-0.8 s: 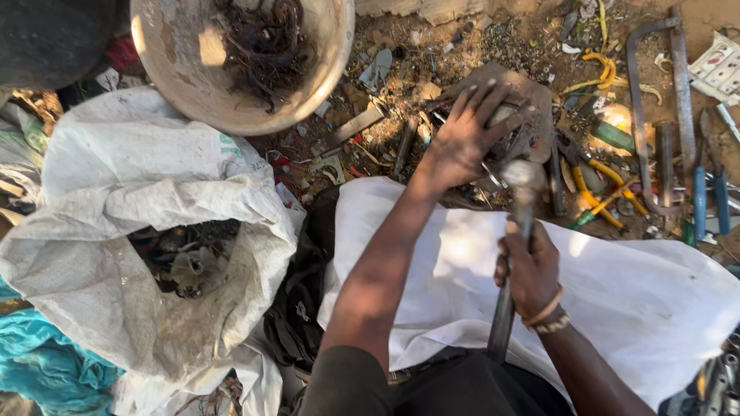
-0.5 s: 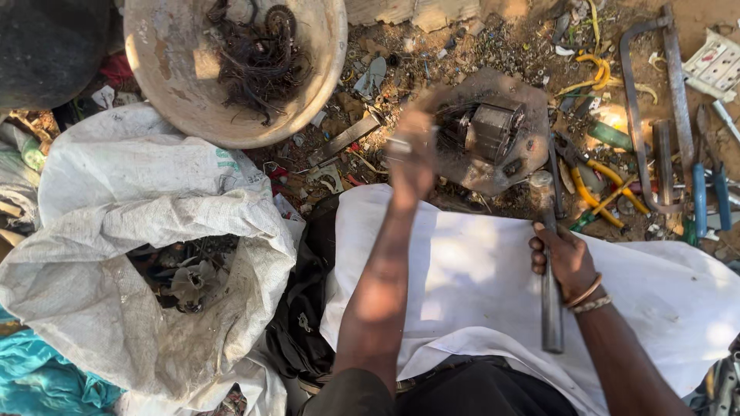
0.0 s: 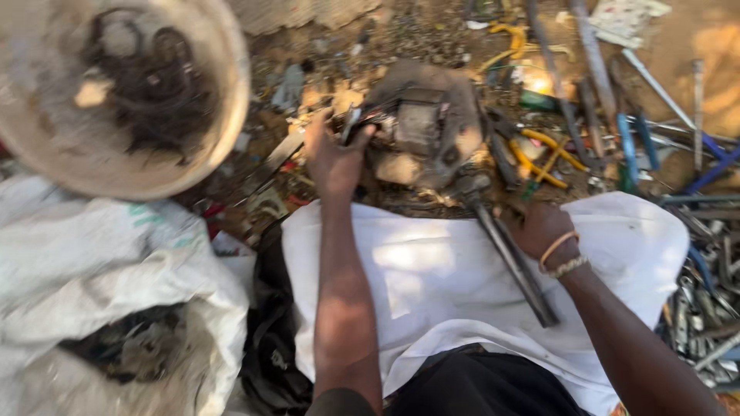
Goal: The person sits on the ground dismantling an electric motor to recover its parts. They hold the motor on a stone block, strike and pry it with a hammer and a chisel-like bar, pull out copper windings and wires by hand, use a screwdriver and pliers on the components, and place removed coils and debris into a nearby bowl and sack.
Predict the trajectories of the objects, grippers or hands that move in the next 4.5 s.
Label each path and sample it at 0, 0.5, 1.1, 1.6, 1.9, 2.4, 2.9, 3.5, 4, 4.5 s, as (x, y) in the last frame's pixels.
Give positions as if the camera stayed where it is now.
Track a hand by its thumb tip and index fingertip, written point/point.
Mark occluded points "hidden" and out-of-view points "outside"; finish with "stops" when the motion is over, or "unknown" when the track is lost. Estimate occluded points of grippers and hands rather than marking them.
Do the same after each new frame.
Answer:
yellow screwdriver with green handle: (542, 172) (553, 178) (514, 190) (493, 143) (483, 123) (466, 114) (457, 131) (449, 105) (438, 167) (485, 97)
electric motor stator with copper windings: (413, 122) (421, 122) (435, 117) (444, 112) stops
silver steel wrench: (350, 125) (348, 121) (374, 127) (381, 119) (391, 101) (378, 98) (377, 96) (380, 96) (381, 103) (374, 104)
left hand: (377, 127)/(329, 110) (377, 126)/(346, 110) (396, 123)/(370, 106) (407, 116)/(385, 106) (416, 93)/(390, 81) (404, 92)/(379, 84) (405, 92)/(378, 83) (408, 93)/(385, 85) (405, 97)/(387, 99) (400, 95)/(380, 100)
right hand: (506, 205)/(515, 197) (544, 181)/(544, 171) (543, 216)/(547, 181) (554, 150)/(544, 132) (550, 116)/(543, 105) (528, 106)/(518, 102) (529, 127)/(509, 109) (529, 104)/(497, 93) (531, 200)/(496, 156) (561, 116)/(542, 97)

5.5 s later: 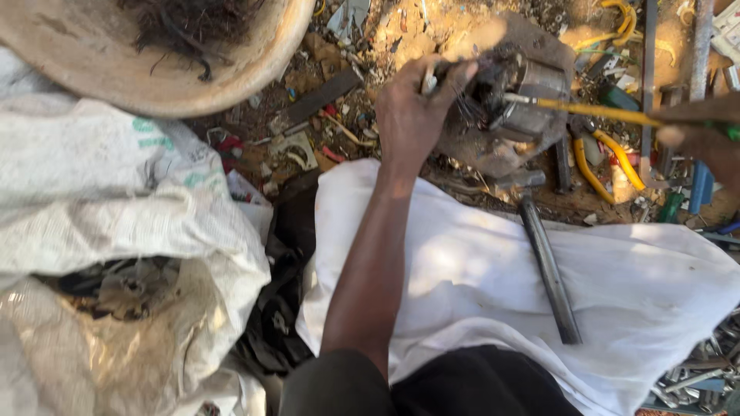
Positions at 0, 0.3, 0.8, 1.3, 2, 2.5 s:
metal-handled hammer: (543, 254) (543, 254) (543, 254) (539, 252) outside outside
yellow screwdriver with green handle: (630, 116) (696, 84) (626, 150) (607, 176) stops
electric motor stator with copper windings: (523, 95) (508, 90) (523, 96) (515, 78) (505, 76) (485, 86)
silver steel wrench: (431, 79) (424, 92) (486, 6) (580, 97) (581, 91) (564, 80)
left hand: (468, 73)/(448, 69) (450, 82)/(441, 57) outside/(535, 17) (636, 101)/(598, 91) (591, 56)/(567, 63) (567, 62)/(550, 57)
right hand: (670, 131)/(665, 115) (689, 130)/(686, 112) (626, 166)/(634, 164) (518, 219)/(534, 204) outside/(707, 248) outside/(736, 238)

